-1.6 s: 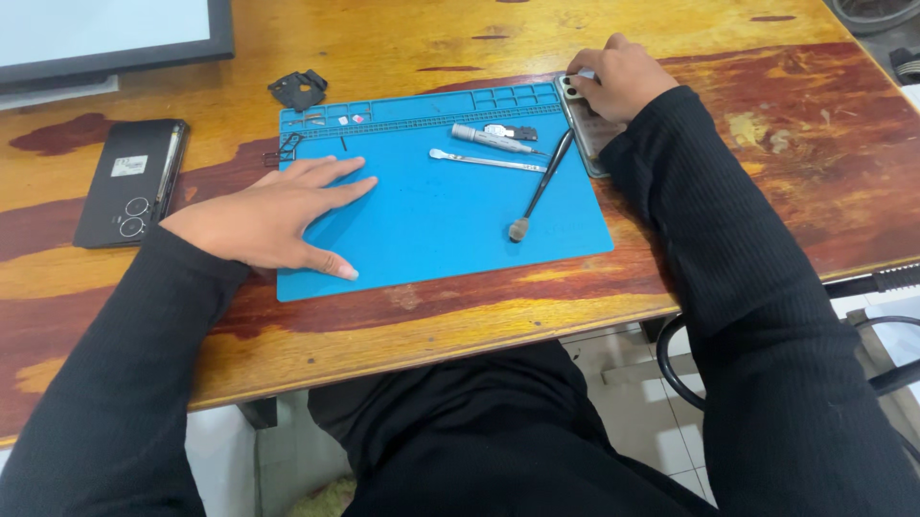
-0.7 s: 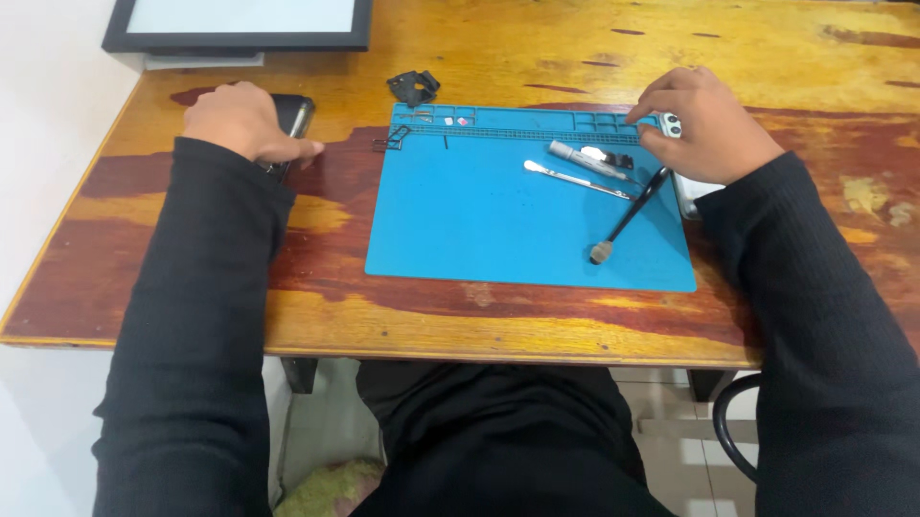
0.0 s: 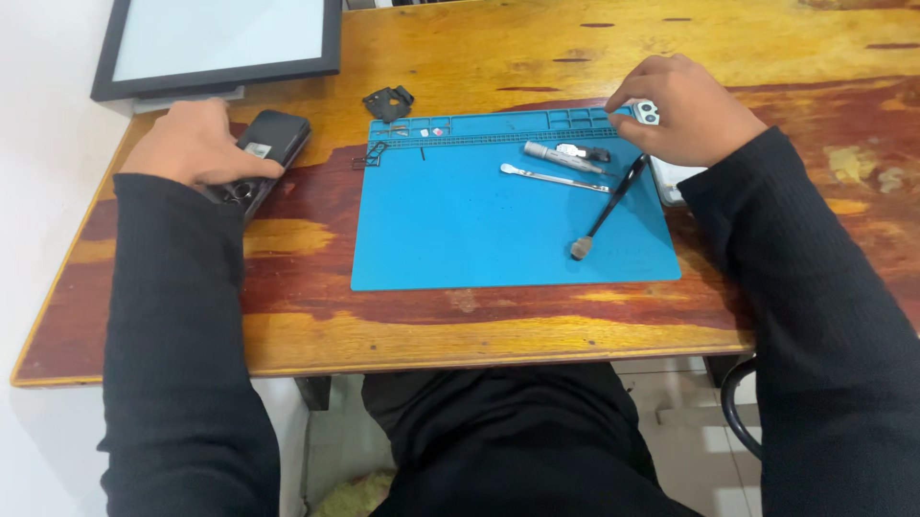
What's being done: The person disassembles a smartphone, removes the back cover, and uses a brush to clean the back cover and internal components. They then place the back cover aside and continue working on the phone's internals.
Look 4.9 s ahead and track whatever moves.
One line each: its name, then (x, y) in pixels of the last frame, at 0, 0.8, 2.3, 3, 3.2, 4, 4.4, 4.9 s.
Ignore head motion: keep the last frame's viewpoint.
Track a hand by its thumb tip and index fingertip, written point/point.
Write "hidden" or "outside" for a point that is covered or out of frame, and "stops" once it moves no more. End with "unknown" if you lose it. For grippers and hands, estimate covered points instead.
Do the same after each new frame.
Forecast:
black phone back cover with white sticker: (256, 162) (476, 231) (436, 154) (435, 151) (442, 154) (445, 175) (456, 185) (455, 203)
black smartphone body with exposed battery: (267, 167) (476, 242) (461, 245) stops
black-handled cleaning brush: (611, 205) (611, 205) (604, 217) (596, 206) (578, 200) (530, 174) (517, 205) (519, 210)
left hand: (275, 174)/(224, 133) (448, 271)/(476, 184) (421, 197)/(428, 143) (420, 192)/(439, 136) (427, 198)/(444, 143) (440, 216)/(447, 135) (448, 227)/(458, 143) (445, 248)/(461, 168)
right hand: (619, 122)/(615, 106) (602, 144)/(600, 126) (595, 237)/(594, 208) (593, 224)/(589, 206) (582, 207)/(579, 200) (537, 172)/(544, 170) (520, 202)/(528, 199) (527, 202)/(561, 194)

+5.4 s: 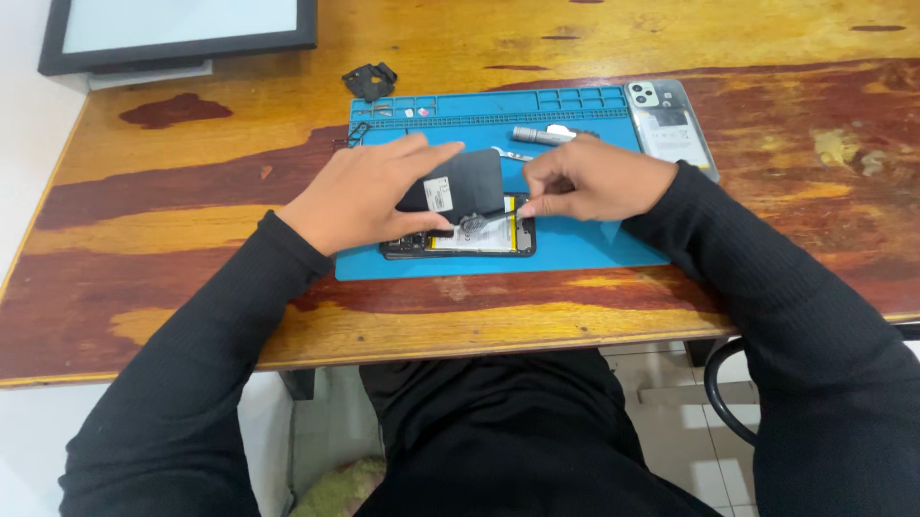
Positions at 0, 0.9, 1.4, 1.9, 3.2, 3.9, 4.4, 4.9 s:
black-handled cleaning brush: (517, 210) (527, 169) (533, 177) (535, 197) (512, 187) (512, 203) (495, 187) (486, 175)
left hand: (444, 227)/(456, 145) (445, 231)/(454, 150) (445, 232)/(454, 152) (443, 232)/(455, 152) (441, 235)/(454, 154) (437, 240)/(452, 151) (436, 244)/(453, 154) (439, 247)/(460, 153)
right hand: (522, 205)/(548, 199) (533, 193)/(560, 186) (541, 189)/(573, 183) (540, 198)/(572, 189) (510, 193)/(543, 188) (507, 203)/(539, 195) (492, 198)/(524, 193) (479, 202)/(510, 197)

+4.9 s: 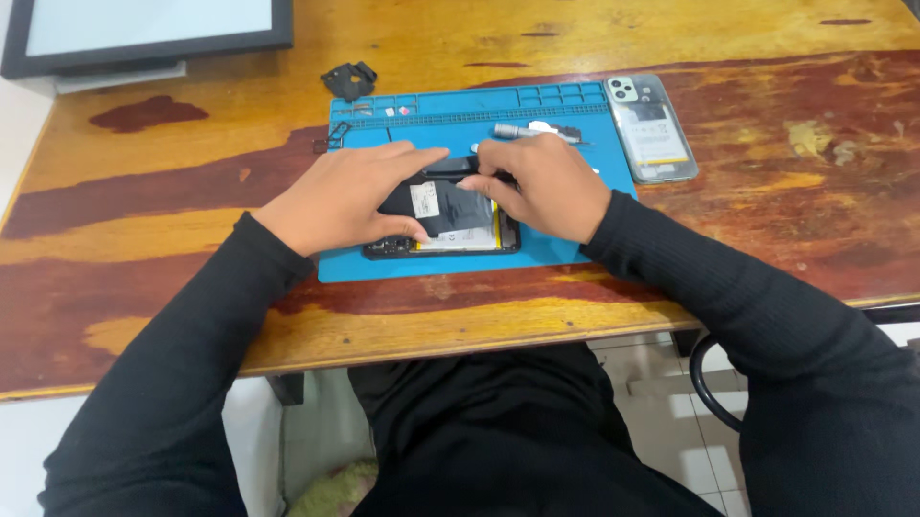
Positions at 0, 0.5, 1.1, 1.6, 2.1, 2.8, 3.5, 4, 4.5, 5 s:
black phone back cover with white sticker: (430, 198) (356, 95) (402, 162) (413, 172) (412, 174) (404, 168) stops
black-handled cleaning brush: (471, 171) (471, 126) (461, 162) (468, 225) (458, 213) (470, 208) (463, 188) (468, 196) (474, 188) (472, 203)
left hand: (426, 244)/(444, 150) (385, 107)/(398, 87) (286, 87)/(440, 131) (323, 92)/(457, 146) (328, 95)/(453, 150) (319, 92)/(441, 138) (322, 89)/(441, 140) (328, 89)/(443, 142) stops
right hand: (465, 198)/(496, 193) (495, 145)/(494, 135) (484, 173)/(477, 163) (480, 216)/(476, 212) (472, 206)/(465, 200) (478, 219)/(467, 207) (483, 216)/(479, 209) (491, 216)/(484, 208) (493, 200)/(487, 193) (485, 217)/(473, 209)

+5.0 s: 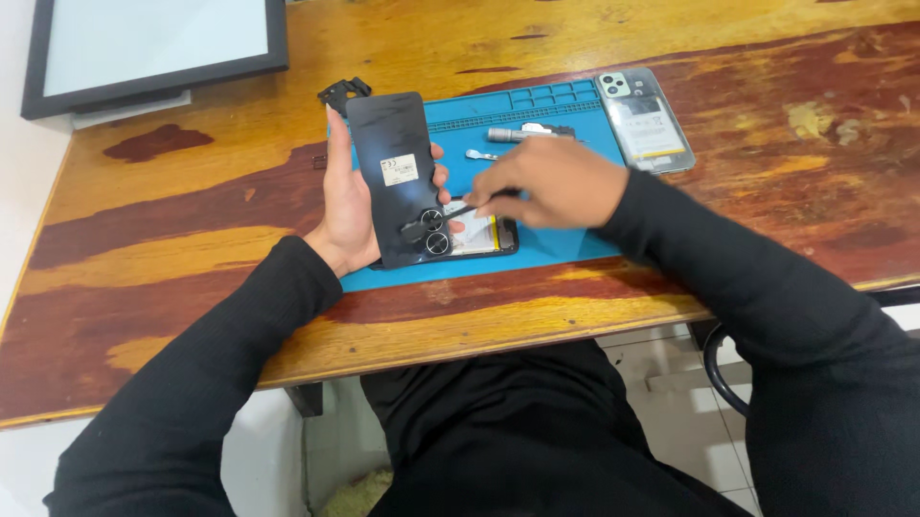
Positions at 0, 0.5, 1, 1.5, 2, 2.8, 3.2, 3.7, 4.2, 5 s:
black phone back cover with white sticker: (401, 178) (401, 178) (402, 178) (402, 175) (401, 178) (399, 177) (398, 177) (396, 178) (401, 180) (416, 200)
black-handled cleaning brush: (466, 210) (455, 232) (476, 217) (470, 234) (456, 228) (458, 215) (455, 203) (451, 228) (446, 224) (415, 184)
left hand: (322, 112)/(433, 155) (327, 107)/(432, 151) (335, 110)/(434, 152) (340, 110)/(435, 151) (338, 110)/(434, 152) (323, 112)/(433, 149) (326, 110)/(430, 151) (325, 108)/(430, 149) (331, 107)/(435, 151) (380, 130)/(457, 154)
right hand: (479, 223)/(467, 216) (475, 231)/(466, 223) (483, 232)/(477, 224) (480, 245)/(474, 235) (480, 235)/(469, 224) (475, 225)/(454, 215) (476, 213)/(456, 203) (469, 226)/(450, 215) (463, 222)/(446, 207) (419, 140)/(449, 134)

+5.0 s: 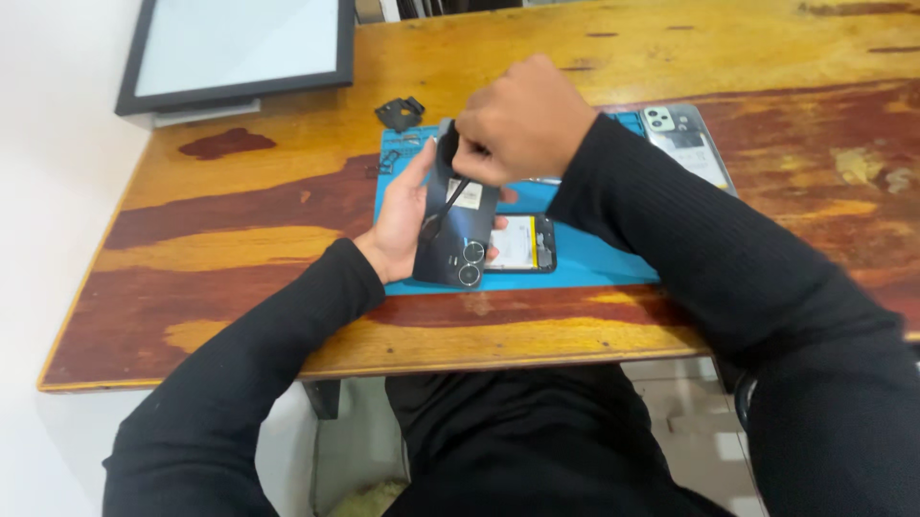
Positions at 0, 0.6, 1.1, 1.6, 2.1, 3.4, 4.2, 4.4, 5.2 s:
black-handled cleaning brush: (459, 190) (450, 184) (454, 193) (474, 115) (458, 161) (500, 203) (518, 218) (524, 219) (542, 212)
left hand: (430, 137)/(500, 164) (429, 142)/(495, 174) (412, 137)/(480, 157) (366, 120)/(499, 147) (372, 122)/(495, 156) (411, 133)/(497, 162) (415, 129)/(503, 166) (415, 131)/(503, 167) (440, 144)/(503, 178)
right hand: (466, 149)/(495, 145) (452, 150)/(472, 144) (456, 138)/(483, 133) (484, 83)/(510, 86) (472, 124)/(502, 118) (512, 207)/(545, 208) (521, 224)/(571, 212) (526, 221)/(575, 208) (542, 226)/(585, 202)

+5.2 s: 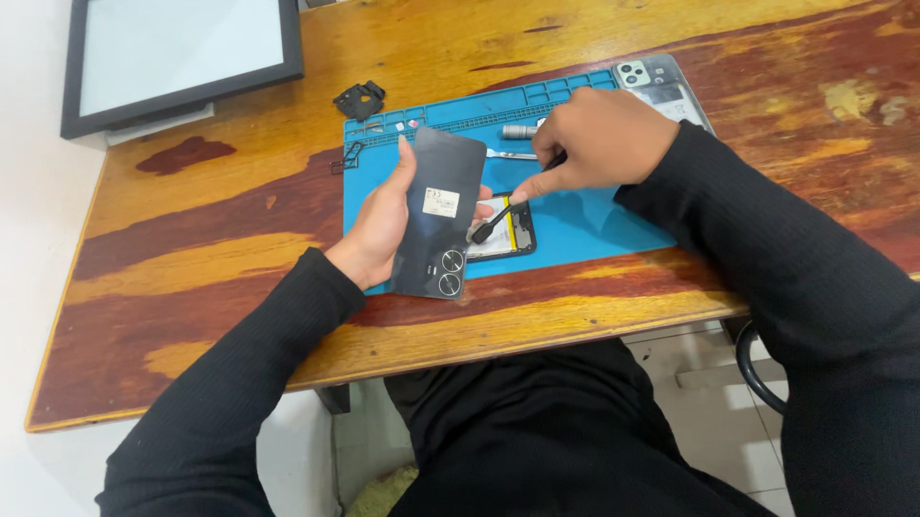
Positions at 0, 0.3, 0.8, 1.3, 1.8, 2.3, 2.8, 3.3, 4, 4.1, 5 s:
black-handled cleaning brush: (517, 197) (511, 208) (503, 198) (470, 226) (472, 219) (490, 178) (497, 176) (491, 200) (501, 172) (499, 165) (484, 159)
left hand: (399, 138)/(473, 165) (406, 139)/(476, 171) (410, 138)/(477, 172) (413, 139)/(472, 171) (412, 140)/(478, 173) (408, 141)/(478, 171) (408, 142)/(475, 170) (408, 141)/(474, 174) (412, 141)/(481, 171) (410, 139)/(480, 170) (387, 128)/(484, 147)
right hand: (519, 212)/(562, 181) (519, 213)/(562, 178) (503, 213)/(555, 180) (479, 230)/(521, 192) (478, 219)/(516, 187) (490, 192)/(536, 163) (502, 187)/(545, 160) (495, 207)/(542, 179) (502, 186)/(547, 153) (499, 178)/(547, 150) (486, 181)/(527, 148)

